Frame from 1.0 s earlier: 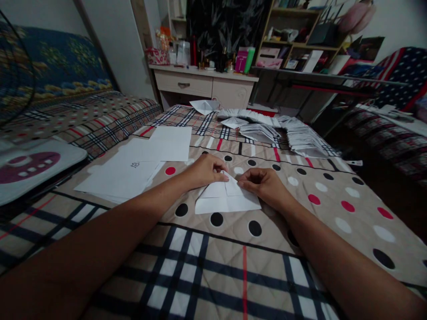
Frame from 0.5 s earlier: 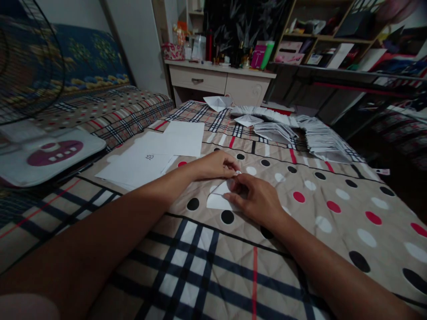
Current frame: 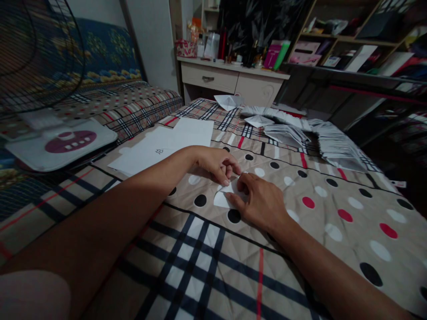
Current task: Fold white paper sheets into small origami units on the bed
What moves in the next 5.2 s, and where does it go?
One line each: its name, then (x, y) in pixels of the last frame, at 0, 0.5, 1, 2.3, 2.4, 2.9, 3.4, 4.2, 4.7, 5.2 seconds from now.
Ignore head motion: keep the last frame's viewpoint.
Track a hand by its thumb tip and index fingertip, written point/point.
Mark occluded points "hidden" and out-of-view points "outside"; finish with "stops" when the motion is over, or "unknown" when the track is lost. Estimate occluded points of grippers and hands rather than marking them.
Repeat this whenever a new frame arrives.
white paper sheet folded into a triangular origami unit: (228, 193) (228, 191) (228, 191) (245, 193) (248, 193) (258, 180) (255, 180) stops
left hand: (227, 188)/(240, 178) (224, 193)/(241, 178) (218, 192)/(239, 178) (216, 193)/(229, 183) (219, 192)/(226, 185) (238, 177)/(234, 173) (241, 178)/(245, 170) (247, 191)/(252, 187) (244, 181)/(245, 177) (243, 180)/(242, 172)
right hand: (230, 192)/(238, 188) (229, 191)/(239, 190) (228, 189)/(238, 189) (253, 194)/(259, 189) (255, 195)/(263, 191) (272, 179)/(271, 180) (264, 185)/(269, 174) (265, 203)/(262, 187) (267, 191)/(268, 189) (267, 189)/(270, 189)

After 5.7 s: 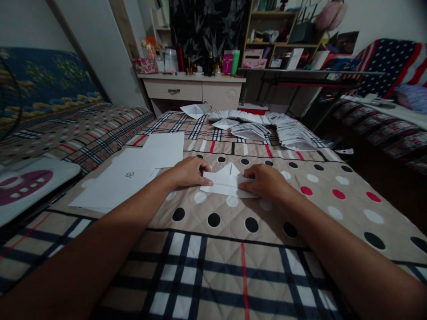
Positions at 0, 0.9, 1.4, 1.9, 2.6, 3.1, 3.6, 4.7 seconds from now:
white paper sheet folded into a triangular origami unit: (230, 180) (230, 162) (230, 163) (230, 166) (226, 159) (226, 161) (220, 166) (229, 174)
left hand: (211, 185)/(211, 176) (220, 168)/(212, 164) (219, 169)/(210, 164) (217, 169)/(209, 165) (224, 157)/(216, 152) (226, 162)/(216, 154) (208, 149)/(201, 147) (215, 192)/(236, 191)
right hand: (242, 186)/(249, 187) (247, 159)/(251, 167) (246, 162)/(255, 168) (245, 166)/(257, 165) (242, 163)/(256, 159) (234, 169)/(243, 162) (227, 180)/(230, 175) (239, 169)/(238, 172)

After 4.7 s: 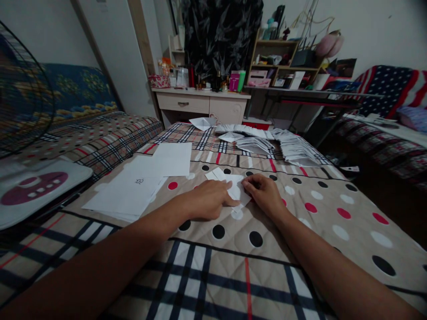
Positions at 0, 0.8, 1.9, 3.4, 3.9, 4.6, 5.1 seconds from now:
white paper sheet folded into a triangular origami unit: (234, 186) (236, 177) (231, 181) stops
left hand: (220, 203)/(241, 204) (226, 182)/(235, 179) (214, 179)/(215, 169) (222, 178)/(222, 179) (221, 175)/(218, 175) (218, 176)/(214, 176) (218, 176)/(213, 176)
right hand: (243, 182)/(243, 184) (249, 174)/(249, 175) (248, 183)/(247, 177) (246, 180)/(247, 183) (243, 182)/(249, 183) stops

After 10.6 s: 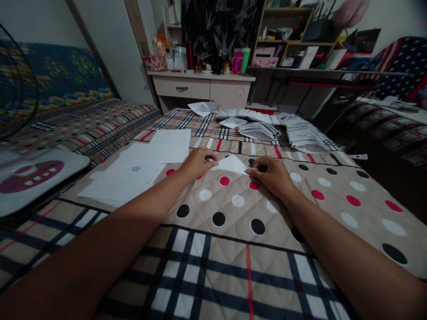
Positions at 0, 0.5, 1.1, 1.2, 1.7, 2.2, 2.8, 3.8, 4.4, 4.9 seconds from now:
right hand: (247, 170)/(253, 171) (247, 170)/(253, 170) (247, 170)/(252, 170) (247, 170)/(252, 170) (247, 169)/(252, 170) (248, 168)/(252, 170) (248, 168)/(252, 170) (247, 168)/(252, 170) (247, 169)/(252, 170) (246, 168)/(251, 158)

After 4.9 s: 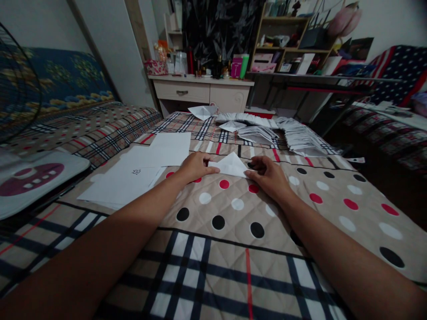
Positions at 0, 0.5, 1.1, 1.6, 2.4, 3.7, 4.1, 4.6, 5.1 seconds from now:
white paper sheet folded into a triangular origami unit: (232, 165) (231, 158) (230, 156) (234, 157) (251, 162) (233, 156) (238, 152) stops
left hand: (219, 171)/(214, 166) (224, 152)/(217, 159) (244, 172)/(235, 174) (223, 155)/(216, 160) (240, 171)/(230, 179) (232, 158)/(226, 170) (218, 149)/(216, 149) (236, 162)/(232, 157) (233, 156)/(232, 157)
right hand: (245, 171)/(250, 161) (241, 167)/(246, 173) (236, 170)/(241, 176) (244, 167)/(250, 171) (258, 157)/(265, 175) (237, 170)/(244, 173) (245, 166)/(248, 169) stops

